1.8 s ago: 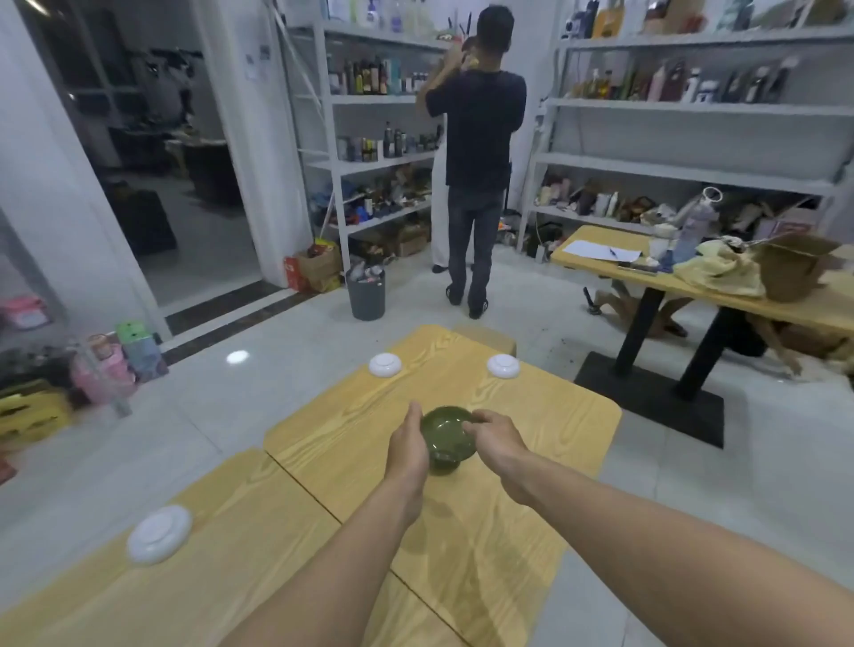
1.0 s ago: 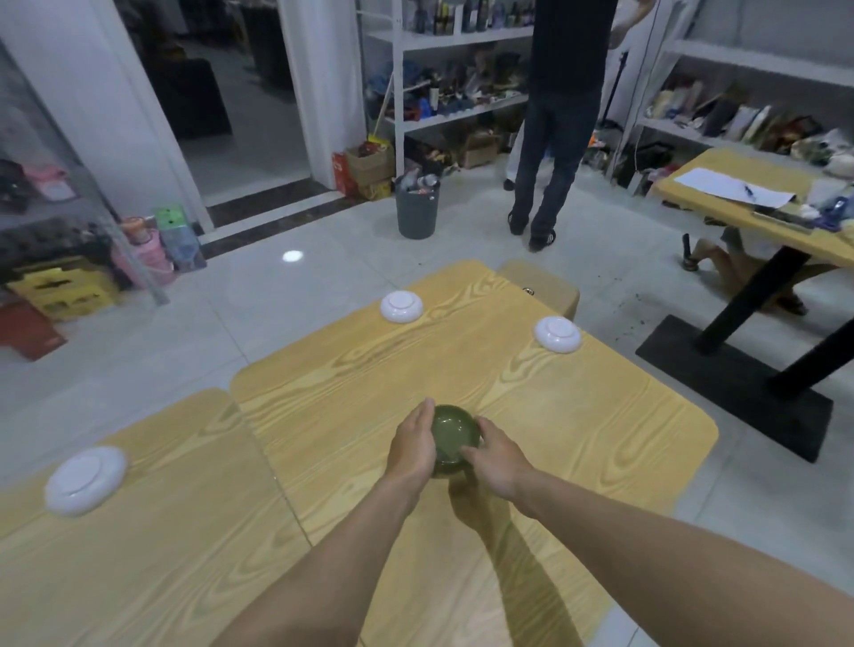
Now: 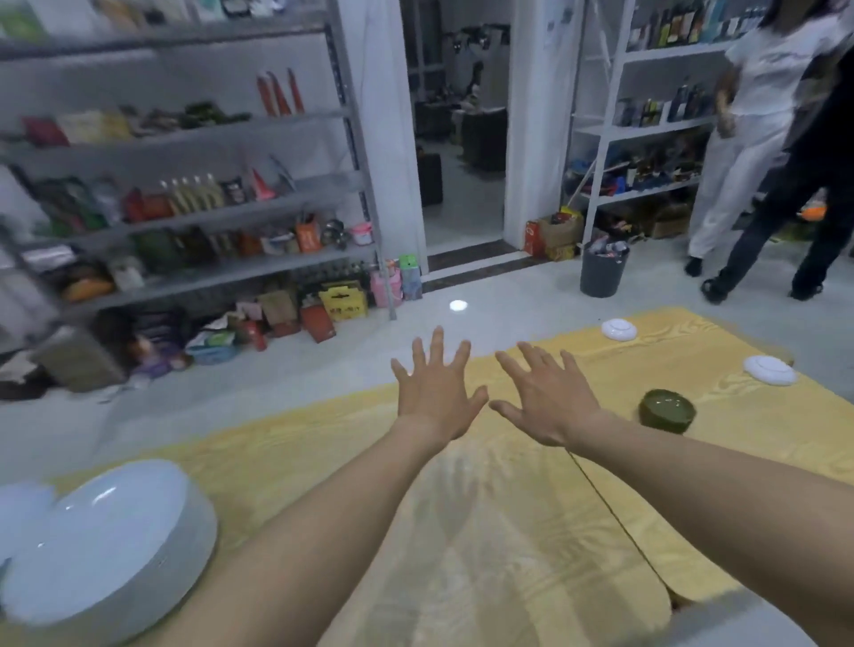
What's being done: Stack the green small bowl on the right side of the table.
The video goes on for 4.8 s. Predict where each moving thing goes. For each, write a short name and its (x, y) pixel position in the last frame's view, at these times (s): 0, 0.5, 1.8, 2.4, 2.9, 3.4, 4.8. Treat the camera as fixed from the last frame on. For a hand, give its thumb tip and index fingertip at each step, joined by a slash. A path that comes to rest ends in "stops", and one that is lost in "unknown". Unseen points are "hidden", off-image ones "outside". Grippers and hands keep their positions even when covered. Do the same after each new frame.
small green bowl: hidden outside outside (338, 558) (595, 464) (697, 391) (677, 398)
left hand: (487, 381)/(465, 333) (249, 558)/(211, 531) outside (344, 562)/(336, 511) (579, 485)/(572, 438) (676, 416)/(661, 382) (537, 393)/(518, 344)
right hand: (490, 395)/(499, 346) (296, 551)/(328, 489) outside (389, 544)/(376, 537) (616, 471)/(614, 445) (712, 410)/(697, 394) (539, 415)/(531, 347)

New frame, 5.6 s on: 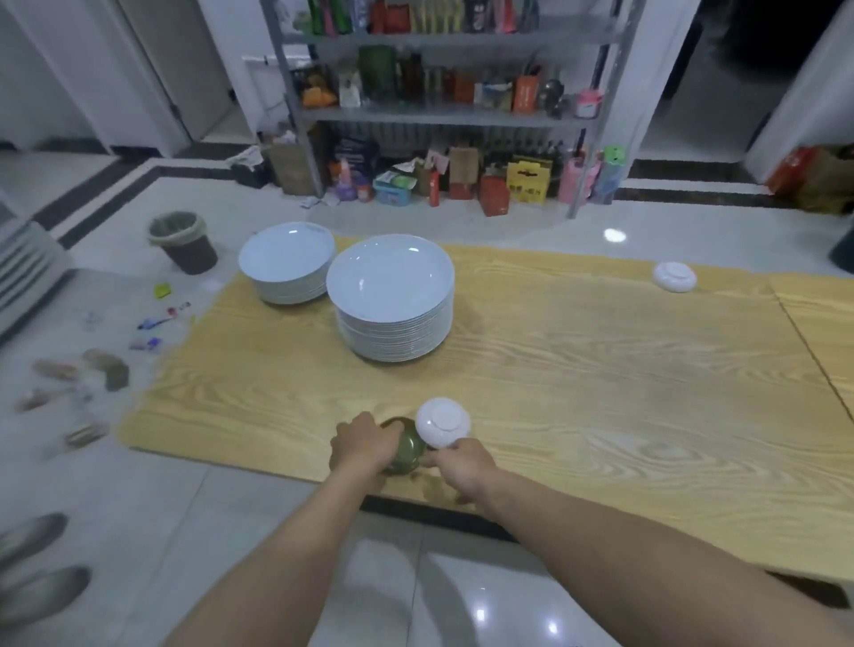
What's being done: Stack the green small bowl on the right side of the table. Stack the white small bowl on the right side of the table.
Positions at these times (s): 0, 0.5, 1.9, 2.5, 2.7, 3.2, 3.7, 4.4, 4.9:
small green bowl: (402, 444) (394, 447) outside outside outside outside outside stops
left hand: (397, 423)/(373, 430) (375, 442)/(376, 443) outside outside outside outside outside outside outside
right hand: (419, 460)/(434, 455) (412, 472)/(412, 459) outside outside outside outside outside outside outside

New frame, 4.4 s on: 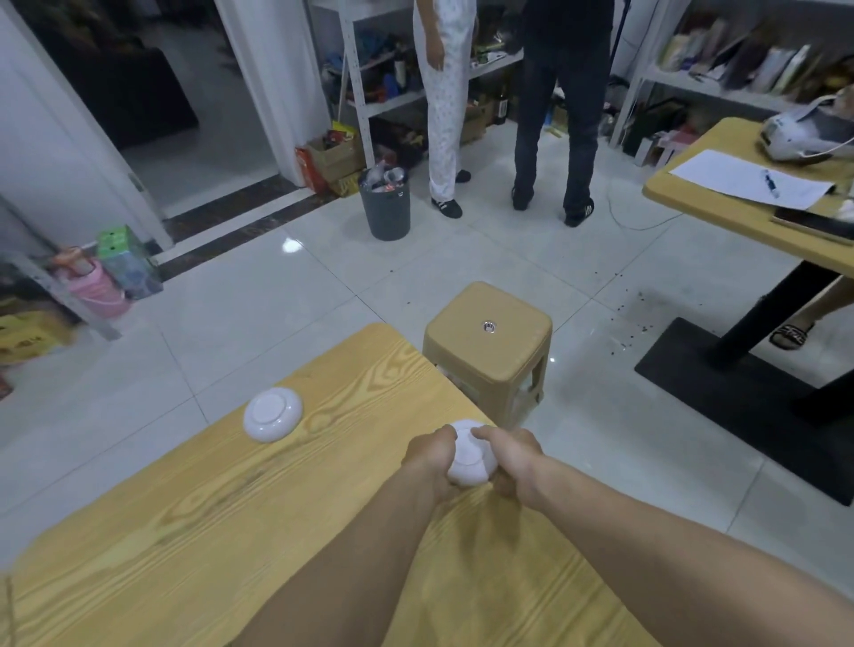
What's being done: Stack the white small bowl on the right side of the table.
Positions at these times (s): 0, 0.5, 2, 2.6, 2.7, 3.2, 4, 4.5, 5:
small white bowl: (468, 452) (433, 460) (406, 516) (406, 516) (406, 516) (406, 516) hidden hidden hidden
small white bowl: (272, 414) (272, 414) (264, 414) (270, 418) (269, 418) (312, 422) (406, 514) (395, 545) (395, 545)
left hand: (452, 435)/(454, 446) (410, 448)/(424, 455) (233, 408)/(241, 420) (250, 409)/(255, 415) (252, 407)/(257, 415) (279, 418)/(301, 402) (396, 506)/(367, 475) (124, 621)/(57, 544) unknown
right hand: (475, 433)/(485, 440) (425, 493)/(428, 475) (270, 406)/(290, 407) (265, 425)/(291, 414) (264, 427)/(289, 411) (345, 440)/(325, 409) (422, 523)/(424, 454) (117, 622)/(127, 495) outside

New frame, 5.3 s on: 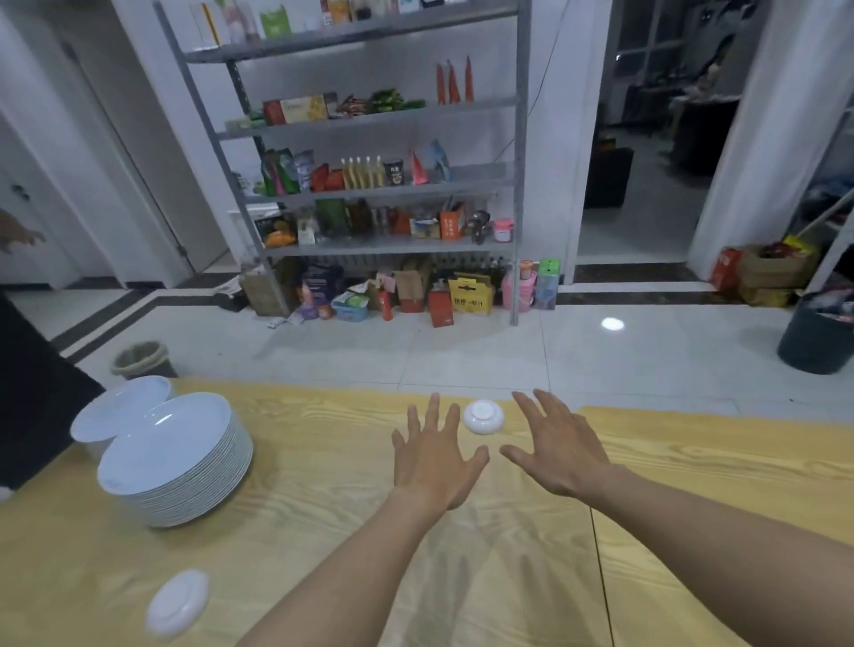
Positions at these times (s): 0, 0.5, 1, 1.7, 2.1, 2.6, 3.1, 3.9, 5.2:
small white bowl: (483, 416) (483, 416) (486, 417) (500, 415) (578, 417) outside outside outside outside
left hand: (485, 443)/(455, 398) (454, 392)/(452, 408) (472, 402)/(469, 407) (489, 390)/(484, 399) (558, 399)/(561, 393) outside outside (731, 471)/(708, 416) (86, 579)/(94, 593)
right hand: (501, 441)/(516, 386) (507, 401)/(513, 411) (487, 407)/(498, 409) (499, 423)/(507, 409) (600, 435)/(587, 411) outside outside (724, 496)/(768, 433) (133, 578)/(189, 565)

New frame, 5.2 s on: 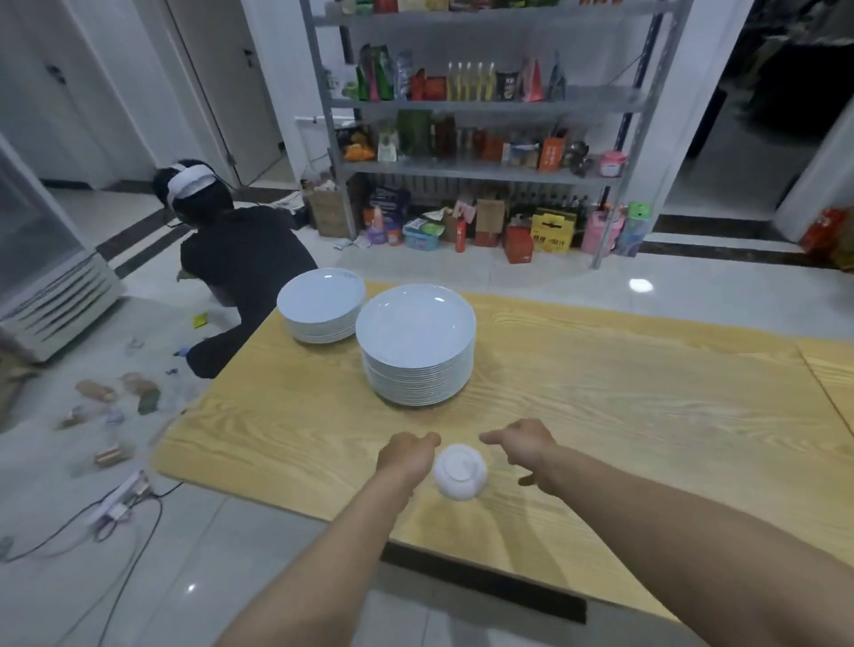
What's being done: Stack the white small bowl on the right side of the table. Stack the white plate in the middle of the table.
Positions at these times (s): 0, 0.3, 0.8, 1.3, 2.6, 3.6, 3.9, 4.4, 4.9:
small white bowl: (459, 471) (455, 468) (465, 448) (640, 384) outside outside outside outside outside
left hand: (436, 435)/(427, 450) (442, 443)/(444, 459) (455, 430)/(456, 439) (605, 396)/(629, 369) outside outside outside outside outside
right hand: (477, 438)/(503, 435) (460, 469)/(482, 474) (469, 468)/(483, 449) (654, 423)/(642, 396) outside outside outside outside outside

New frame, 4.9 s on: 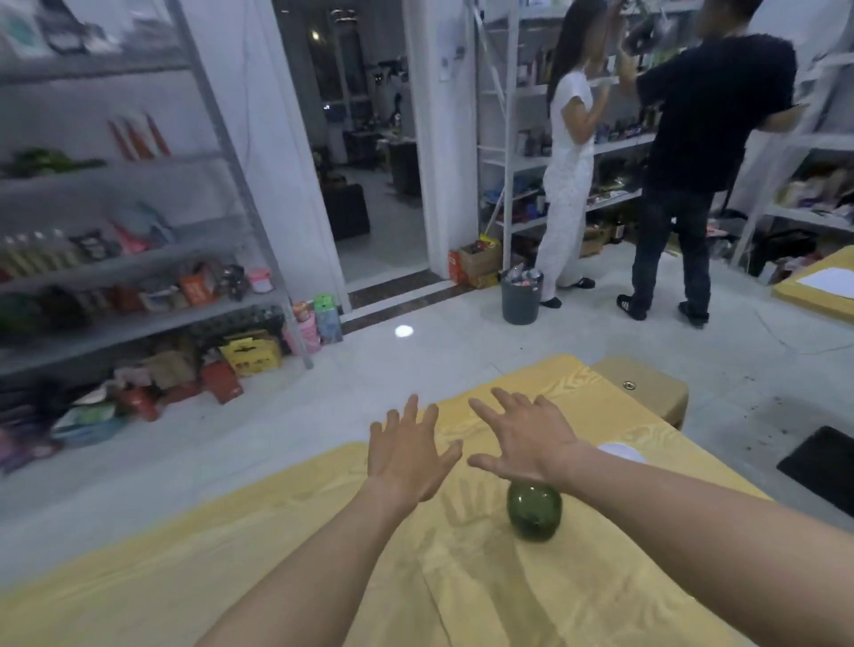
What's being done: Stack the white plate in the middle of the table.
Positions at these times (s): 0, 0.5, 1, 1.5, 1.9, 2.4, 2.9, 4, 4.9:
stack of large white plates: outside outside outside outside outside outside outside (408, 498) (562, 364)
left hand: (461, 438)/(433, 400) outside outside outside outside outside outside (335, 492)/(345, 490) (533, 349)/(526, 362)
right hand: (465, 451)/(470, 390) outside/(131, 565) outside outside outside outside outside (460, 489)/(468, 489) (596, 344)/(588, 355)

